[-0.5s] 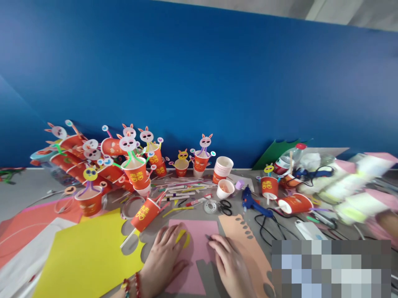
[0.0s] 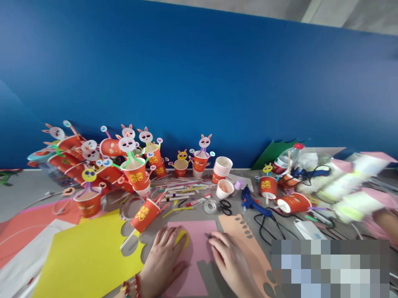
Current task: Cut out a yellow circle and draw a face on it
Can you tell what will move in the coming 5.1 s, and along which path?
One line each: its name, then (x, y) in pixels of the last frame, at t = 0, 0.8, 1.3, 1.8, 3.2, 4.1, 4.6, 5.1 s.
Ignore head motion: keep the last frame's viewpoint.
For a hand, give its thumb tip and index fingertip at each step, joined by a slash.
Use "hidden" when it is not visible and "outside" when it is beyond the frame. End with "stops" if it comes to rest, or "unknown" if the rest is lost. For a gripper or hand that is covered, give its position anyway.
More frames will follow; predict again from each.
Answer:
white marker with red cap: (196, 201) hidden hidden (186, 201) (186, 271) (176, 285) stops
black pen: (210, 237) (224, 247) stops
left hand: (185, 261)/(189, 236) (187, 259)/(188, 232) (185, 260)/(188, 233) (181, 248)/(184, 226) (170, 239)/(173, 248) (171, 252)/(167, 258) stops
right hand: (219, 246)/(208, 244) (194, 201)/(191, 202) (194, 201)/(192, 205) (192, 199)/(191, 203) (194, 235)/(195, 239) (183, 229)/(183, 233) stops

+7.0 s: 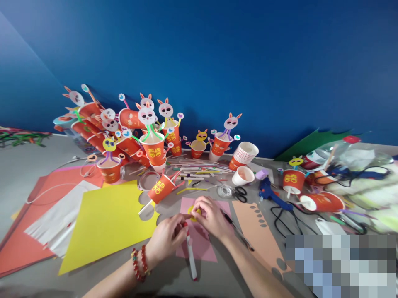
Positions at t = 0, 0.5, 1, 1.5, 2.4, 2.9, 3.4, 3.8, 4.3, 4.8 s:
white marker with red cap: (190, 253) (190, 254) (191, 253) (191, 253) (190, 245) (190, 234) (197, 247) stops
left hand: (186, 227)/(190, 225) (186, 227)/(190, 225) (186, 227)/(188, 229) (185, 226)/(190, 224) (184, 218)/(186, 220) (184, 217)/(186, 222) (189, 225)/(191, 226) stops
right hand: (193, 211)/(195, 214) (194, 208)/(195, 212) (195, 208)/(195, 212) (195, 209)/(194, 210) (200, 223)/(194, 220) (197, 233)/(197, 240) (202, 208)/(204, 213) stops

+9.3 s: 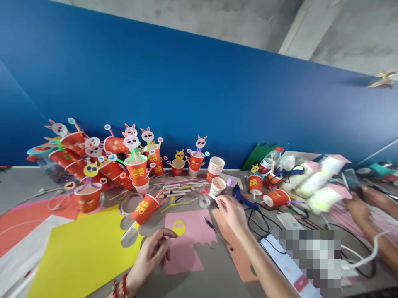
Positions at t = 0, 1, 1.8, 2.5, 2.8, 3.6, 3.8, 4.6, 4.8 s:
white marker with red cap: (213, 196) (196, 188) stops
white marker with black tip: (175, 195) (175, 195) (175, 195) (175, 195) (176, 194) (208, 234) (252, 229) (197, 218) (196, 222)
left hand: (170, 237)/(175, 238) (175, 253)/(185, 240) (176, 268)/(185, 248) (179, 269)/(186, 250) (179, 270)/(186, 249) (192, 252)/(188, 257) (185, 276)/outside (178, 257)/(184, 245) (178, 258)/(184, 244)
right hand: (219, 200)/(217, 201) (212, 223)/(207, 218) (213, 227)/(209, 224) (179, 197)/(177, 196) (181, 195)/(180, 194) (190, 238)/(194, 252) (242, 220)/(240, 239) (188, 223)/(187, 225) (186, 223)/(188, 228)

